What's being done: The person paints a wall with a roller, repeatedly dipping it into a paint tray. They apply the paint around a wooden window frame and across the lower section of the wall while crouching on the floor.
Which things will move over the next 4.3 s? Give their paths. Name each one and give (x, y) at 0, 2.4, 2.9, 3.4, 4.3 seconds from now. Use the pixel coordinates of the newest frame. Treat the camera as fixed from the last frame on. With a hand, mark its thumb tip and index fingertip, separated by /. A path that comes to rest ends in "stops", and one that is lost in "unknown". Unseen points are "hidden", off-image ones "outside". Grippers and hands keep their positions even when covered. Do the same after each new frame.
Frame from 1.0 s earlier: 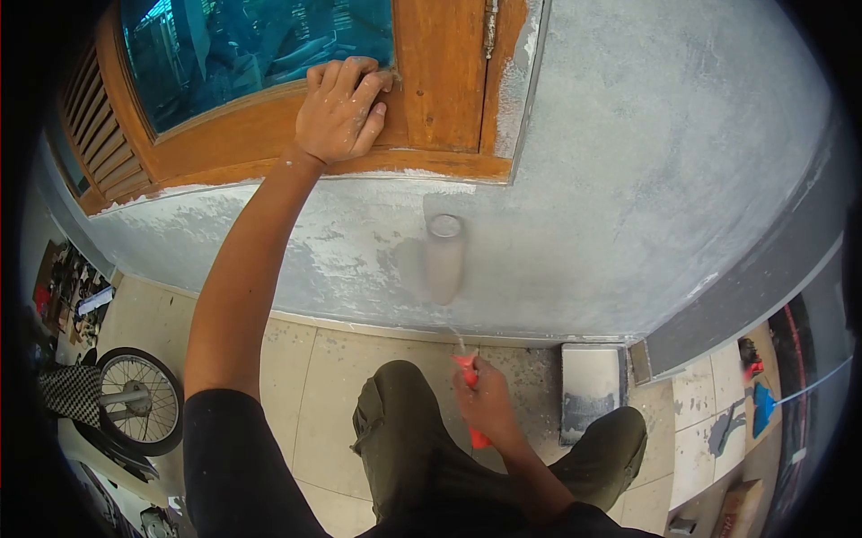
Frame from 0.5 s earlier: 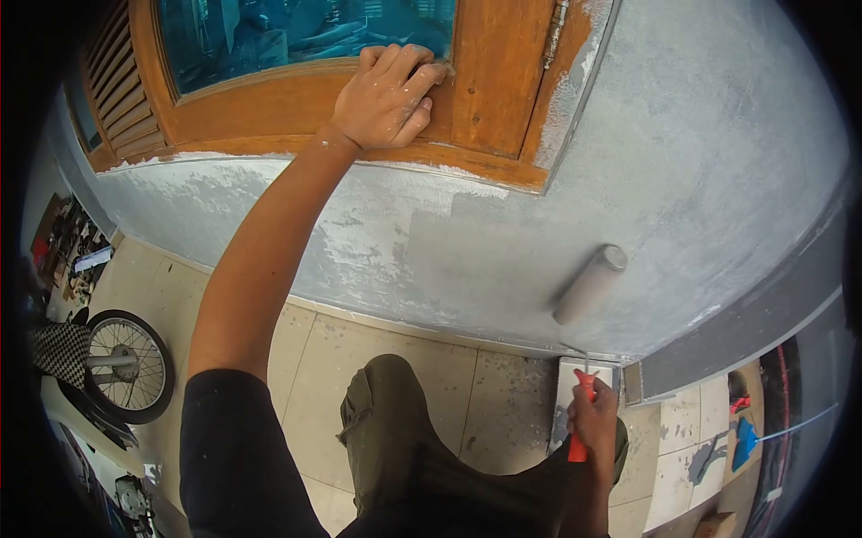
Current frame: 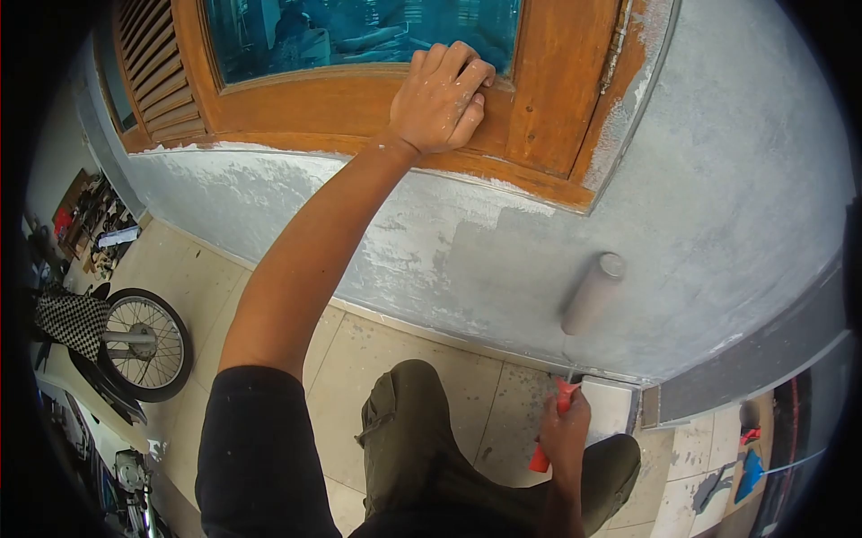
paint roller with orange handle: (593, 296) hidden (593, 261) (584, 258) (580, 273)

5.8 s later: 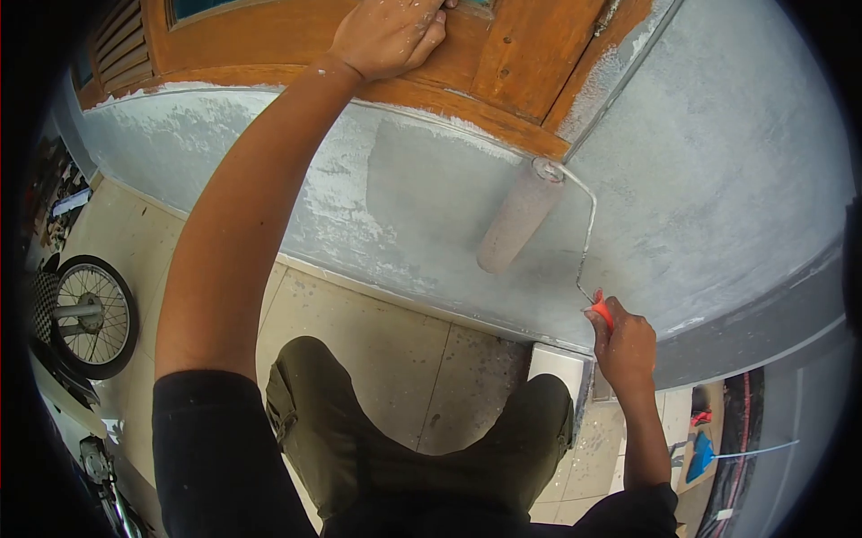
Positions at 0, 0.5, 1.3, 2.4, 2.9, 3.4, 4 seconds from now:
paint roller with orange handle: (521, 218) (500, 209) (553, 193) (465, 198) (432, 188) (429, 184) (481, 155)
right hand: (584, 308)/(602, 314) (575, 299)/(590, 301) (618, 315)/(633, 317) (565, 284)/(581, 280) (532, 272)/(551, 266) (519, 277)/(538, 278) (555, 275)/(569, 271)

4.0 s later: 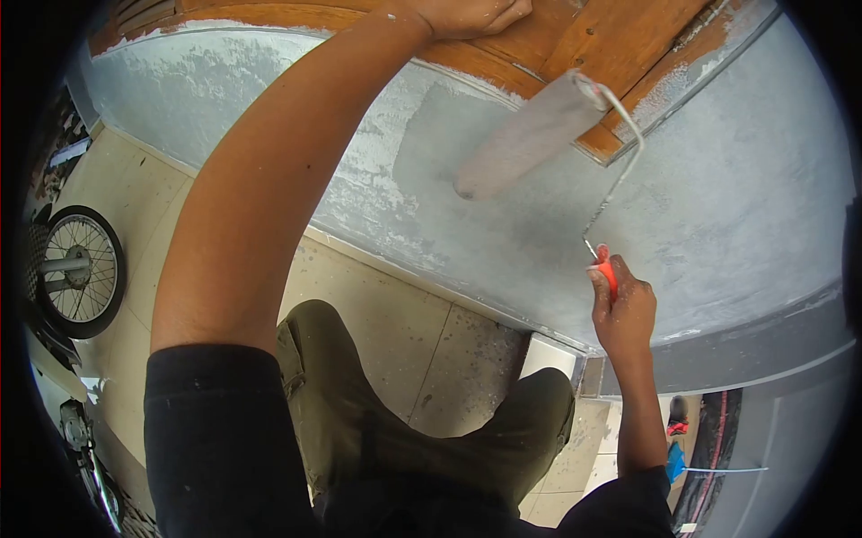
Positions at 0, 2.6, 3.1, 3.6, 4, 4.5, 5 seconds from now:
paint roller with orange handle: (532, 137) (446, 145) (548, 237) (600, 293) (623, 320) (599, 322) (575, 329)
right hand: (590, 270)/(602, 267) (521, 246)/(539, 251) unknown

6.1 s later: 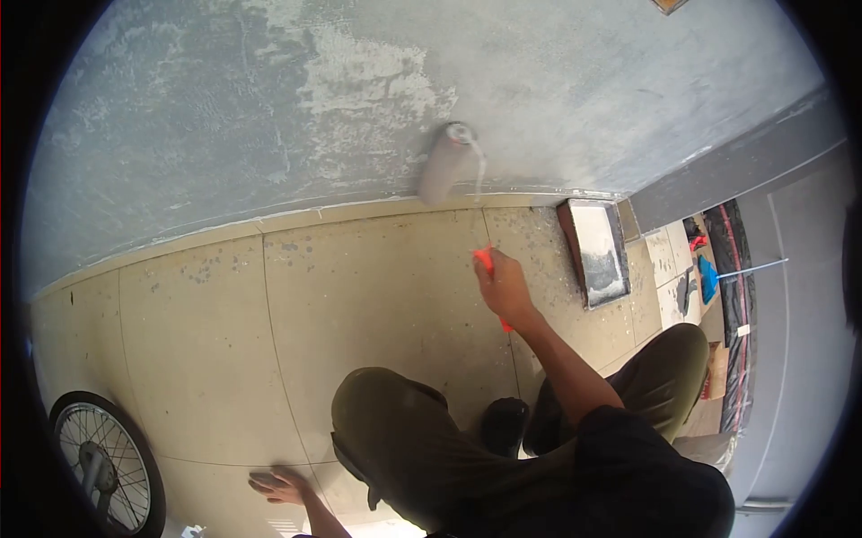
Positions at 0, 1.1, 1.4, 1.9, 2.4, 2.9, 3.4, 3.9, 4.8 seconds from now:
paint roller with orange handle: (446, 164) (477, 174) (560, 184) (474, 178) (505, 172) (278, 192) (507, 180) (230, 213) (596, 140)
left hand: (271, 470)/(248, 477) (286, 500)/(260, 490) (283, 461)/(253, 472) (284, 445)/(252, 454) (276, 465)/(250, 475) (276, 464)/(248, 474) unknown
right hand: (478, 260)/(485, 262) (465, 270)/(472, 274) (510, 250)/(519, 239) (445, 273)/(442, 258) (467, 263)/(467, 243) (332, 305)/(323, 281) (482, 238)/(479, 226) (294, 311)/(289, 290) (586, 192)/(581, 209)

